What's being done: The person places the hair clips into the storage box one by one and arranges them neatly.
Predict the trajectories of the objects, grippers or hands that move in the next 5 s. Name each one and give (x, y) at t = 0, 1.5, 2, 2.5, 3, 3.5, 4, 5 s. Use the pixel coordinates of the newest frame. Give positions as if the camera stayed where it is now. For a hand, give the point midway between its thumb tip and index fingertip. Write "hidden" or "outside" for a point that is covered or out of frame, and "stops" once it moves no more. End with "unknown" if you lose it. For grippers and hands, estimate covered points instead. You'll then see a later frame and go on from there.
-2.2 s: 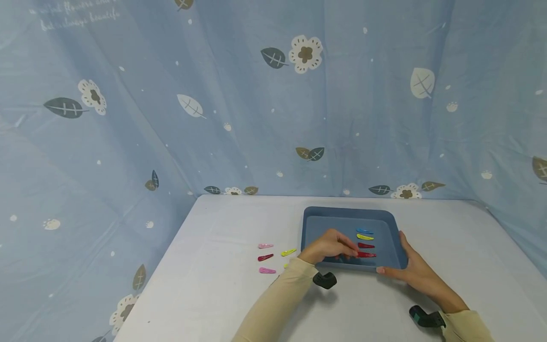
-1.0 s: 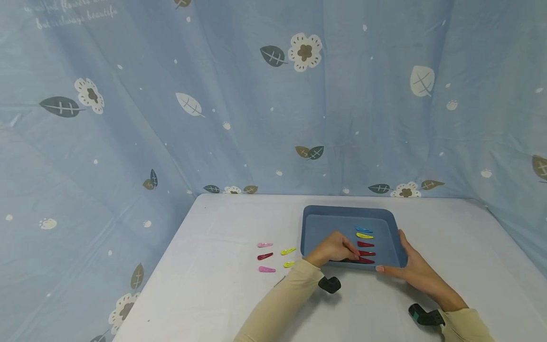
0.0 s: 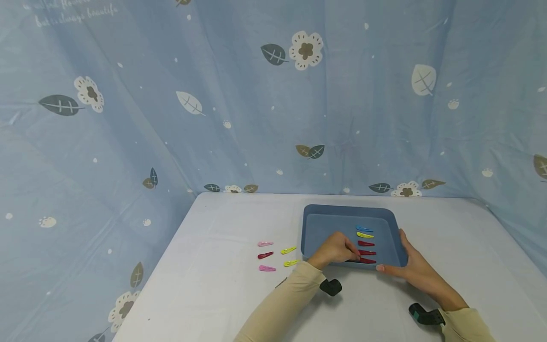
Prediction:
left hand: (359, 262) (347, 240) (319, 222) (280, 215) (264, 217) (258, 226) (257, 238) (257, 246)

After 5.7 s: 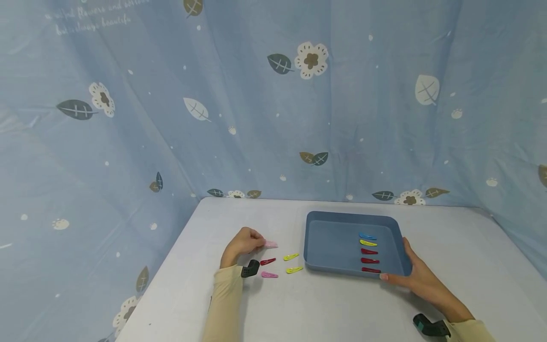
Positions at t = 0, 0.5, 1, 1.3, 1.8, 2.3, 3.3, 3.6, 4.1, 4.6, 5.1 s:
light pink hair clip: (271, 245) (273, 241) (276, 236) (281, 234) (290, 228) (304, 224) (329, 217) (336, 217) (345, 222) (349, 224) (350, 229)
left hand: (262, 245) (265, 241) (270, 236) (274, 235) (284, 228) (296, 222) (322, 216) (330, 217) (338, 222) (342, 224) (343, 229)

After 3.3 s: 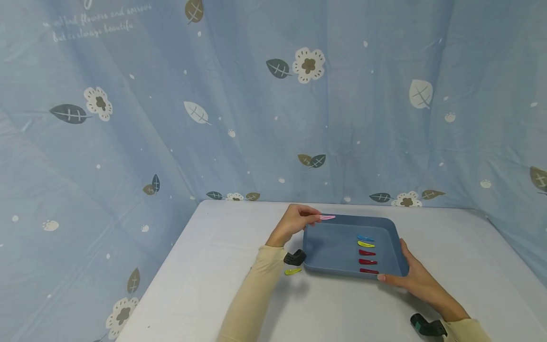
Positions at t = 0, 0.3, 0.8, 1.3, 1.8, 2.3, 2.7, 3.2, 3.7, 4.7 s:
light pink hair clip: (327, 218) (334, 218) (342, 223) (347, 225) (347, 230) (347, 234) stops
left hand: (320, 217) (328, 218) (336, 222) (340, 225) (341, 230) (341, 234) (341, 235) (342, 236) (341, 236) (330, 220)

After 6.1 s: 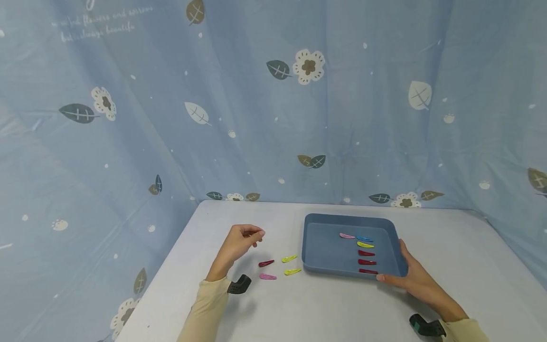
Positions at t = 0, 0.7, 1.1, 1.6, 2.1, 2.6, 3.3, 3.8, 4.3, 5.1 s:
dark red hair clip: (266, 263) (266, 263) (266, 263) (267, 262) (267, 263) (266, 259) (271, 254) (277, 246) (288, 239) (311, 227)
left hand: (262, 236) (259, 257) (258, 263) (259, 269) (258, 269) (259, 262) (263, 256) (269, 247) (280, 240) (304, 228)

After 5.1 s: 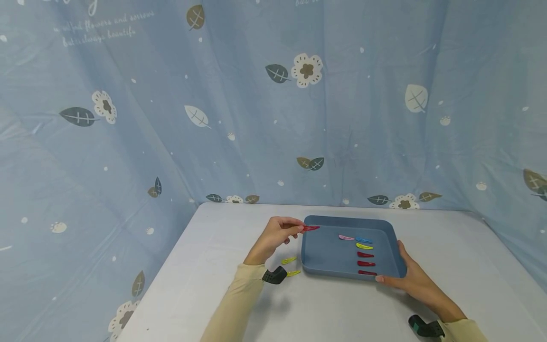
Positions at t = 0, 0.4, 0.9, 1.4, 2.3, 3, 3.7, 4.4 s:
dark red hair clip: (310, 228) (319, 224) (330, 223) (338, 226) (343, 236) (345, 241) stops
left hand: (303, 229) (313, 226) (324, 223) (332, 226) (336, 237) (339, 242) stops

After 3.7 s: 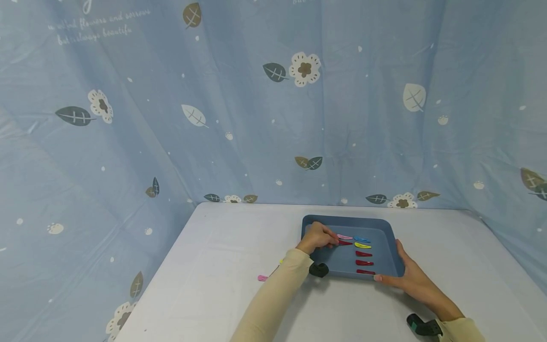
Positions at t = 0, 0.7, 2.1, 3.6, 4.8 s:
left hand: (339, 243) (338, 243) (306, 225) (281, 253) (279, 266)

